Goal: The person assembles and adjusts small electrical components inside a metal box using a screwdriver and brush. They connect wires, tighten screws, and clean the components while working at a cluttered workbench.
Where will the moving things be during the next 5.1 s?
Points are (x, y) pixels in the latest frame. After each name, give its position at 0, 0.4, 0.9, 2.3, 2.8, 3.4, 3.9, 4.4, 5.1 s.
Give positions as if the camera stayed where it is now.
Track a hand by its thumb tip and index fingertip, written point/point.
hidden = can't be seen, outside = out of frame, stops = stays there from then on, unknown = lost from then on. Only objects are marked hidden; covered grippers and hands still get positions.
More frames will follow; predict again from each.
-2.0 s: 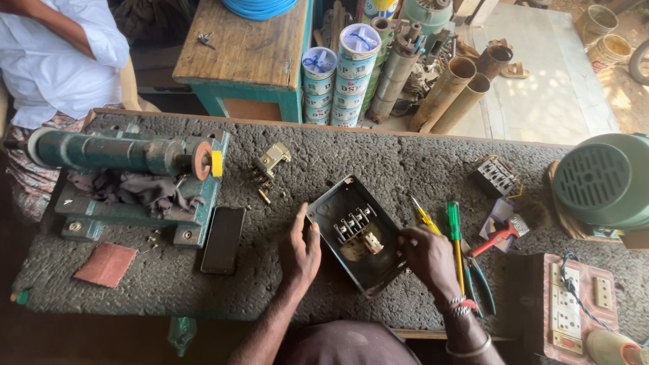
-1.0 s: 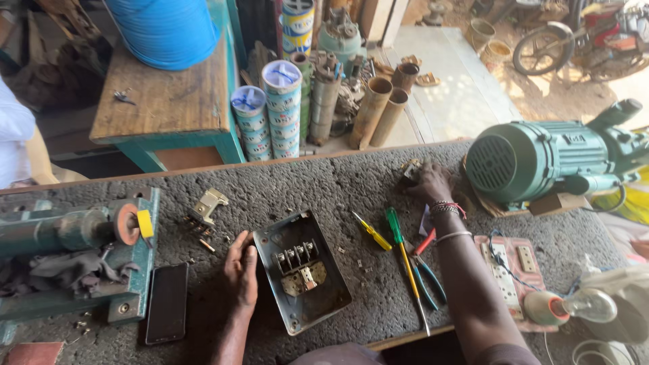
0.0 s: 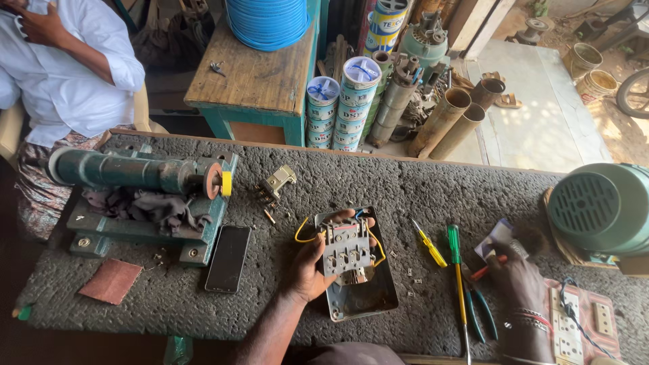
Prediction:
contactor block with yellow wires: (345, 246) (346, 237) (358, 228) (331, 219) (318, 221) (328, 222) (346, 230) (357, 234) (359, 235)
red-handled paintbrush: (504, 255) (557, 256) (418, 256) (412, 234) (419, 224) (423, 227) (408, 269) (418, 243) (407, 277)
left hand: (319, 240)/(352, 211) (322, 230)/(350, 209) (349, 232)/(356, 198) (309, 244)/(317, 190) (309, 245)/(310, 195) (332, 271)/(307, 187) (354, 264)/(330, 195) (353, 242)/(347, 221) (328, 219)/(350, 223)
right hand: (490, 255)/(498, 246) (545, 268)/(549, 250) (410, 265)/(413, 249) (416, 233)/(407, 233) (413, 221)/(404, 224) (413, 230)/(405, 235) (398, 263)/(391, 253) (413, 252)/(408, 240) (380, 277)/(381, 277)

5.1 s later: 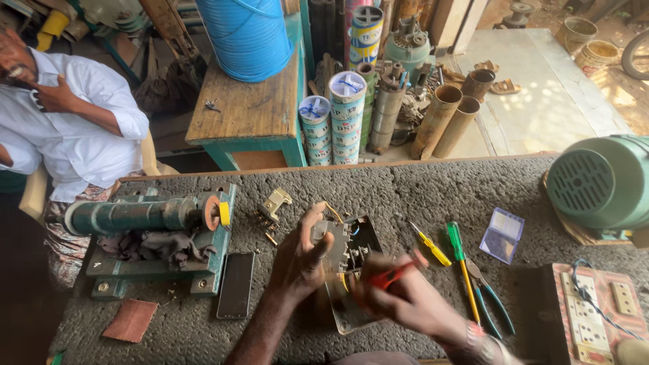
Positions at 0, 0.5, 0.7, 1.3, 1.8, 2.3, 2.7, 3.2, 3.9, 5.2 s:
contactor block with yellow wires: (333, 246) (332, 245) (327, 248) (328, 251) (321, 257) (323, 256) (324, 256) (317, 258) (342, 237) (343, 215)
red-handled paintbrush: (379, 281) (425, 234) (401, 297) (393, 303) (431, 247) (380, 301) (382, 321) (515, 236) (512, 240) (512, 240)
left hand: (316, 234)/(325, 236) (347, 278)/(299, 226) (345, 286)/(287, 211) (344, 295)/(291, 206) (307, 290)/(320, 225) (330, 253)/(326, 225) (334, 257)/(326, 227) (334, 280)/(318, 225) (338, 248)/(340, 226) (343, 231)/(335, 219)
right hand: (366, 284)/(368, 284) (421, 238)/(418, 246) (394, 288)/(400, 296) (396, 291)/(395, 299) (435, 244)/(428, 254) (376, 286)/(376, 294) (377, 319)/(377, 327) (502, 240)/(514, 226) (373, 247)/(372, 215) (355, 215)/(347, 198)

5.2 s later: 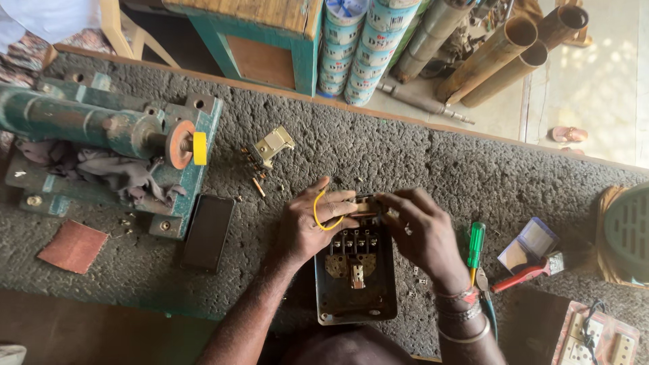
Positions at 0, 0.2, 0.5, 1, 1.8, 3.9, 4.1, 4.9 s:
open black metal switch box: (355, 266) (355, 266) (355, 266) (393, 289) (336, 315) outside stops
contactor block with yellow wires: (365, 209) (363, 219) (466, 234) outside stops
left hand: (357, 223)/(352, 208) (372, 227)/(367, 203) (331, 233)/(322, 210) (362, 289)/(344, 250) (336, 359)/(310, 300) (206, 208)/(209, 182) (213, 208)/(209, 195) (138, 240)/(134, 231)
right hand: (382, 215)/(380, 193) (389, 219)/(388, 197) (486, 202)/(496, 193) (499, 256)/(521, 248) (385, 273)/(374, 260) unknown

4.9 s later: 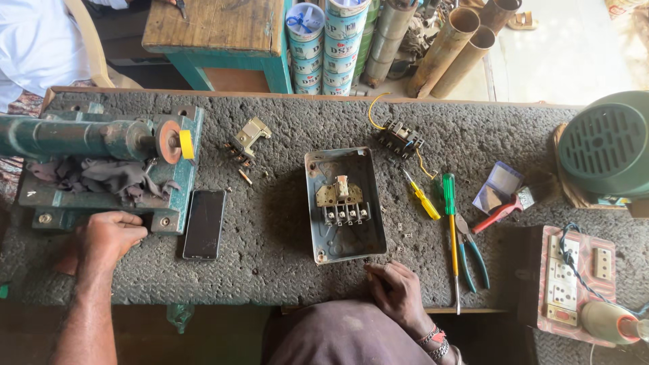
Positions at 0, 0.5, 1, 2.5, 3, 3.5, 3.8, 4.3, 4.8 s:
left hand: (144, 230)/(140, 224) (139, 222)/(133, 217) (327, 267)/(325, 260) (329, 234)/(311, 210) (338, 243)/(318, 219) stops
right hand: (372, 276)/(369, 267) (370, 270)/(366, 262) (332, 286)/(335, 268) (373, 230)/(374, 218) (371, 221)/(376, 212) stops

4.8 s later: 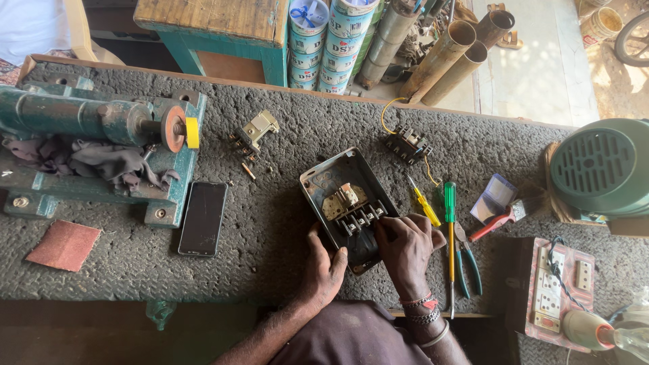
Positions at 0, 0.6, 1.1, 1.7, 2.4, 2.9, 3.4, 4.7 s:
small yellow screwdriver: (424, 203) (425, 201) (449, 215) (408, 214) (402, 212) (400, 214) stops
left hand: (343, 249)/(320, 222) (344, 250)/(321, 224) (358, 232)/(362, 221) (390, 218)/(395, 206) (388, 219)/(391, 206) (398, 218)/(393, 208) (393, 221)/(391, 209) (321, 205)/(330, 210)
right hand: (379, 228)/(383, 220) (428, 226)/(437, 211) (459, 219)/(465, 204) (416, 218)/(418, 199) (409, 216)/(409, 197) (400, 223)/(415, 208) (401, 219)/(417, 213) (388, 216)/(409, 210)

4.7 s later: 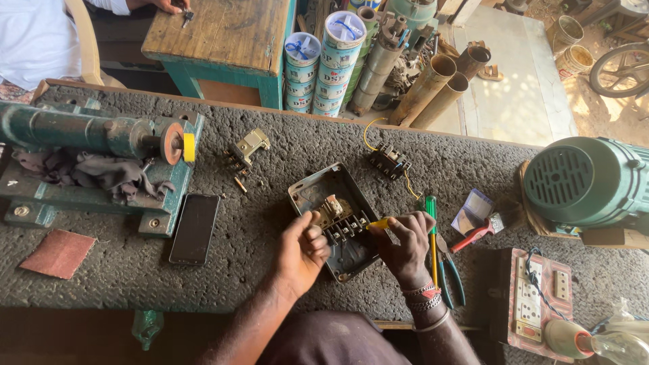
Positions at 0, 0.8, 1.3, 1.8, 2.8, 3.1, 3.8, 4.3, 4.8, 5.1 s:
small yellow screwdriver: (379, 224) (378, 223) (385, 220) (400, 243) (375, 269) (372, 249) (362, 249) stops
left hand: (309, 214)/(318, 219) (336, 252)/(343, 259) (343, 259)/(344, 260) (343, 254)/(347, 257) (349, 257)/(350, 263) (345, 254)/(345, 264) (345, 255)/(345, 265) (346, 256)/(346, 265) (346, 241)/(340, 218) (350, 235)/(349, 213)
right hand: (371, 225)/(388, 216) (373, 227)/(393, 217) (372, 225)/(398, 216) (387, 242)/(389, 225) (358, 265)/(359, 257) (364, 246)/(361, 235) stops

